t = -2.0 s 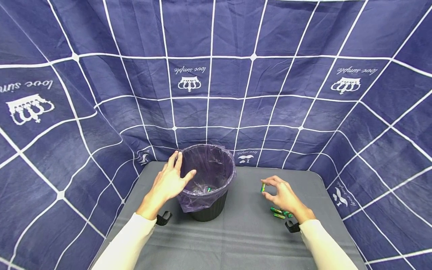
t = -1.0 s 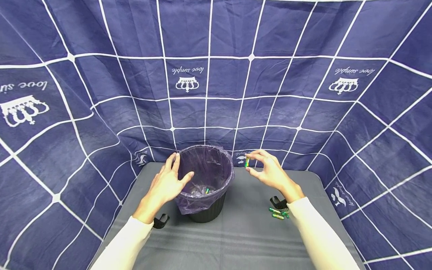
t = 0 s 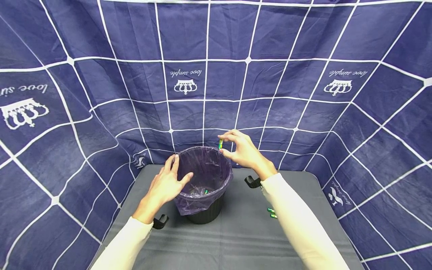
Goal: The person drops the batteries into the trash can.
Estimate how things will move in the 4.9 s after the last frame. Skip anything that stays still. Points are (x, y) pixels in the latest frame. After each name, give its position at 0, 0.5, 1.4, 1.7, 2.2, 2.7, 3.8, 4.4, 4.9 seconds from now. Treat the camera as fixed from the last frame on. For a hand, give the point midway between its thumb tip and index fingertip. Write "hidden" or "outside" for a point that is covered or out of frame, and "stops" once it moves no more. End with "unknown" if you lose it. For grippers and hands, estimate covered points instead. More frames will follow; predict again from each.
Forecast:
green and yellow battery: (221, 144) (211, 140) (206, 148) (197, 192) stops
right hand: (217, 145) (207, 140) (202, 144) (206, 146) (214, 147) (227, 152) (275, 177) (288, 205) (288, 218)

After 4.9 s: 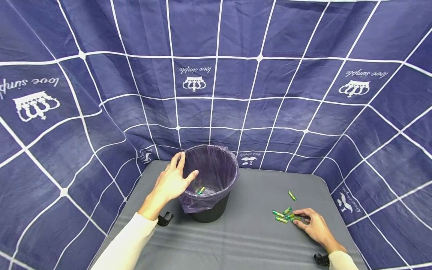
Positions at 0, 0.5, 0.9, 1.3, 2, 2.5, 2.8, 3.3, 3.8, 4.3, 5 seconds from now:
green and yellow battery: (296, 218) (297, 222) (296, 223) (295, 220) (285, 201) (277, 192) (271, 185) (262, 175) (249, 163) (237, 153) (220, 144)
right hand: (294, 222) (295, 227) (295, 228) (295, 223) (284, 204) (275, 195) (269, 188) (260, 178) (247, 166) (234, 156) (217, 147)

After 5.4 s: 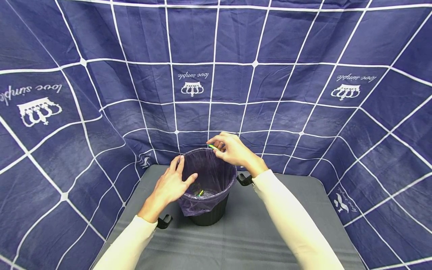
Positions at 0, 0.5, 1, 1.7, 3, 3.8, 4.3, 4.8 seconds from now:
green and yellow battery: (211, 147) (209, 146) (219, 186) hidden hidden hidden hidden hidden
right hand: (209, 148) (206, 147) (208, 151) (218, 159) (253, 183) (271, 206) (276, 220) (277, 227)

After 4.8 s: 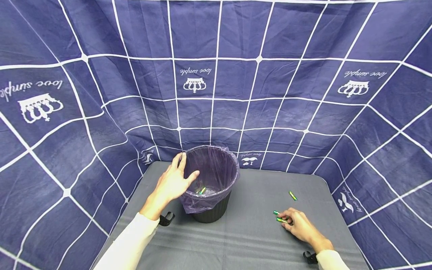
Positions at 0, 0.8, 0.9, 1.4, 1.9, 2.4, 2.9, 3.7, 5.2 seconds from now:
green and yellow battery: (281, 221) (279, 223) (279, 223) (277, 218) (270, 205) (258, 187) (247, 167) (221, 150) (213, 192)
right hand: (279, 226) (279, 229) (279, 229) (277, 224) (271, 209) (256, 190) (244, 169) (216, 152) (214, 153)

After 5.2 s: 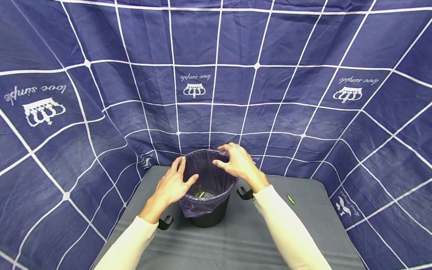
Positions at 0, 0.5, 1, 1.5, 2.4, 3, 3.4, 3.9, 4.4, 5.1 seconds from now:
green and yellow battery: hidden hidden hidden hidden (288, 220) (288, 220) (290, 219) (290, 219) (291, 219) (288, 208)
right hand: (213, 156) (224, 161) (235, 167) (251, 178) (274, 199) (285, 213) (287, 221) (286, 223) (287, 224) (286, 211)

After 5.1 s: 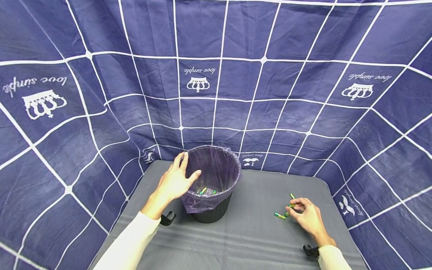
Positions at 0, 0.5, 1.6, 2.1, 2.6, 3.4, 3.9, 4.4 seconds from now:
green and yellow battery: (291, 206) (284, 192) (262, 172) (249, 161) (232, 151) (215, 145) (212, 188) (212, 188)
right hand: (288, 209) (281, 195) (257, 172) (243, 162) (226, 152) (209, 146) (210, 150) (227, 154)

